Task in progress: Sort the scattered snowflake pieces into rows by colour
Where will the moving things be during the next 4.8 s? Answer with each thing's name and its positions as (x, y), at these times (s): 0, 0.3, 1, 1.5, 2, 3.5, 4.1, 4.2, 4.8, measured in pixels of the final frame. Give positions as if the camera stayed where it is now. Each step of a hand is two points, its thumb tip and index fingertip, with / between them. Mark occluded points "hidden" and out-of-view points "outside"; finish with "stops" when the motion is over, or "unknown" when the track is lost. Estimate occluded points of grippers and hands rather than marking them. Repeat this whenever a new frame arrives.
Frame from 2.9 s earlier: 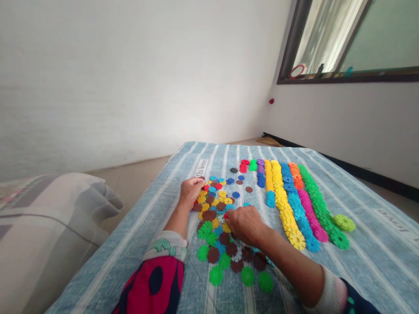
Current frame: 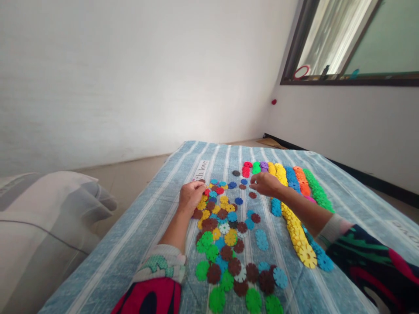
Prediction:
green snowflake piece: hidden hidden hidden hidden hidden hidden (214, 188) (214, 190) (260, 211)
left hand: (206, 186)/(207, 188) (207, 186)/(208, 189) (208, 188)/(208, 189) (217, 208)/(211, 198) (209, 197)/(209, 198) (212, 189)/(211, 194) (211, 187)/(215, 186) (210, 186)/(214, 184) (259, 206)/(255, 203)
right hand: (251, 187)/(253, 187) (251, 219)/(253, 221) (261, 273)/(264, 289) (263, 275)/(263, 289) (262, 276)/(263, 291) (257, 272)/(260, 282) (261, 274)/(262, 288) (261, 273)/(261, 287) (276, 230)/(271, 218)

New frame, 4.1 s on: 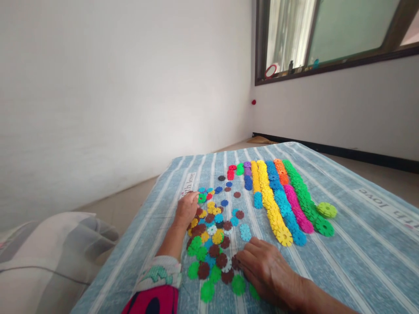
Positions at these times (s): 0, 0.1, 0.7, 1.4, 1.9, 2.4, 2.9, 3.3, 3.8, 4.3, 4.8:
green snowflake piece: (202, 198) (202, 199) (238, 209) (330, 222) (330, 230) stops
dark blue snowflake piece: hidden hidden hidden hidden hidden (199, 197) (199, 197) (200, 199) (204, 196) (224, 203) (224, 203)
left hand: (198, 197)/(203, 195) (197, 197)/(202, 194) (236, 205)/(234, 204) (233, 194)/(232, 196) (201, 186)/(201, 187) (195, 193)/(196, 192) (198, 198)/(199, 191) (201, 202)/(202, 196) (206, 199)/(207, 193) (224, 206)/(227, 203) (223, 206)/(227, 202)
right hand: (244, 263)/(245, 275) (244, 262)/(244, 274) (251, 222)/(250, 213) (339, 222)/(333, 224) (336, 228)/(329, 226) (335, 229)/(330, 224) (276, 254)/(280, 268) (252, 258)/(256, 278) (253, 259)/(256, 275) (252, 259)/(255, 273) (250, 260)/(253, 270)

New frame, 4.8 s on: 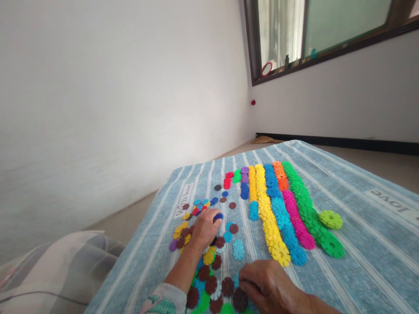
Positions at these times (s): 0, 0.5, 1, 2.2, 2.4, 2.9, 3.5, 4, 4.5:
dark blue snowflake piece: (218, 217) (222, 214) (244, 192) (245, 196) stops
left hand: (218, 219)/(222, 214) (223, 216)/(227, 214) (242, 197)/(246, 192) (193, 218)/(195, 219) (192, 220)/(195, 221) (198, 223)/(202, 224) (209, 224)/(205, 231) (207, 225)/(204, 229) (208, 222)/(206, 228)
right hand: (243, 285)/(247, 296) (237, 286)/(240, 285) (232, 287)/(239, 286) (241, 287)/(244, 293) (244, 287)/(247, 296) (246, 287)/(250, 303) stops

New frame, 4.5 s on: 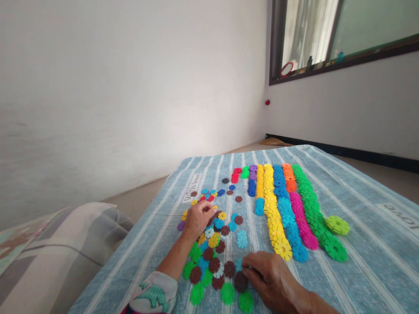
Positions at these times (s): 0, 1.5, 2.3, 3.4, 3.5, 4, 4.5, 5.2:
yellow snowflake piece: (214, 208) (213, 210) (257, 235) (249, 244) (249, 245) (248, 246) stops
left hand: (215, 209)/(212, 214) (210, 210)/(216, 206) (256, 234)/(255, 225) (257, 210)/(262, 197) (257, 210)/(262, 197) (259, 211)/(261, 201) (259, 211)/(259, 204) (259, 210)/(257, 200)
right hand: (246, 269)/(247, 284) (246, 269)/(249, 286) (254, 237)/(253, 234) (253, 247)/(252, 252) (253, 248)/(252, 254) (251, 251)/(250, 256) stops

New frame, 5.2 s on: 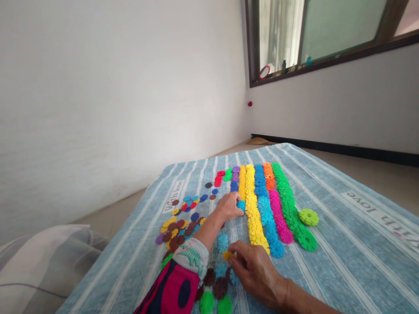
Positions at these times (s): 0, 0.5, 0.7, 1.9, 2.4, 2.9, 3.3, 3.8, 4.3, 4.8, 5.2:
yellow snowflake piece: (227, 256) (227, 256) (226, 258) (227, 259) (226, 259) (229, 247) (241, 200) (237, 204) (235, 206) (244, 207) (237, 206)
light blue snowflake piece: (240, 206) (234, 213) (233, 216) (240, 227) stops
left hand: (241, 213)/(240, 204) (234, 219)/(231, 212) (231, 222)/(228, 215) (240, 211)/(240, 204) (241, 211)/(243, 208) (234, 215)/(237, 216) (217, 237)/(223, 236) (210, 236)/(214, 243) (200, 229)/(205, 232) stops
right hand: (231, 259)/(230, 265) (231, 260)/(230, 264) (230, 260)/(229, 265) (231, 261)/(230, 266) (231, 262)/(231, 268) (234, 250)/(232, 254) (247, 200)/(245, 199) (240, 203)/(241, 200) (243, 202)/(241, 201) (252, 207)/(250, 205) (243, 203)/(246, 198)

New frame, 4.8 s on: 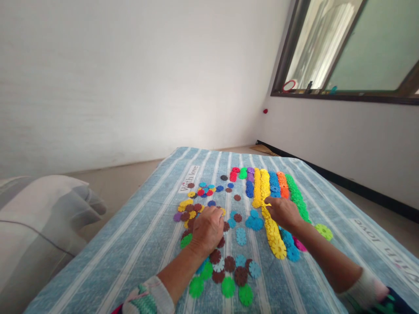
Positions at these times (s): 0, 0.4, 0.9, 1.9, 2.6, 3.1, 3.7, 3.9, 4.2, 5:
yellow snowflake piece: (266, 205) (256, 202) (255, 203) (257, 199) stops
left hand: (220, 217)/(222, 220) (219, 216)/(222, 219) (220, 218)/(222, 220) (221, 218)/(221, 221) (221, 218)/(221, 222) (221, 218)/(221, 222) (217, 215)/(222, 212) (212, 212)/(218, 209) (217, 215)/(220, 210) (224, 212)/(222, 217)
right hand: (269, 207)/(265, 205) (258, 202)/(260, 197) (254, 205)/(260, 199) (256, 202)/(255, 197) (258, 201)/(256, 194) (269, 196)/(266, 192) (247, 241)/(247, 246) (246, 254)/(249, 266) (248, 282)/(242, 291) (243, 283)/(243, 296)

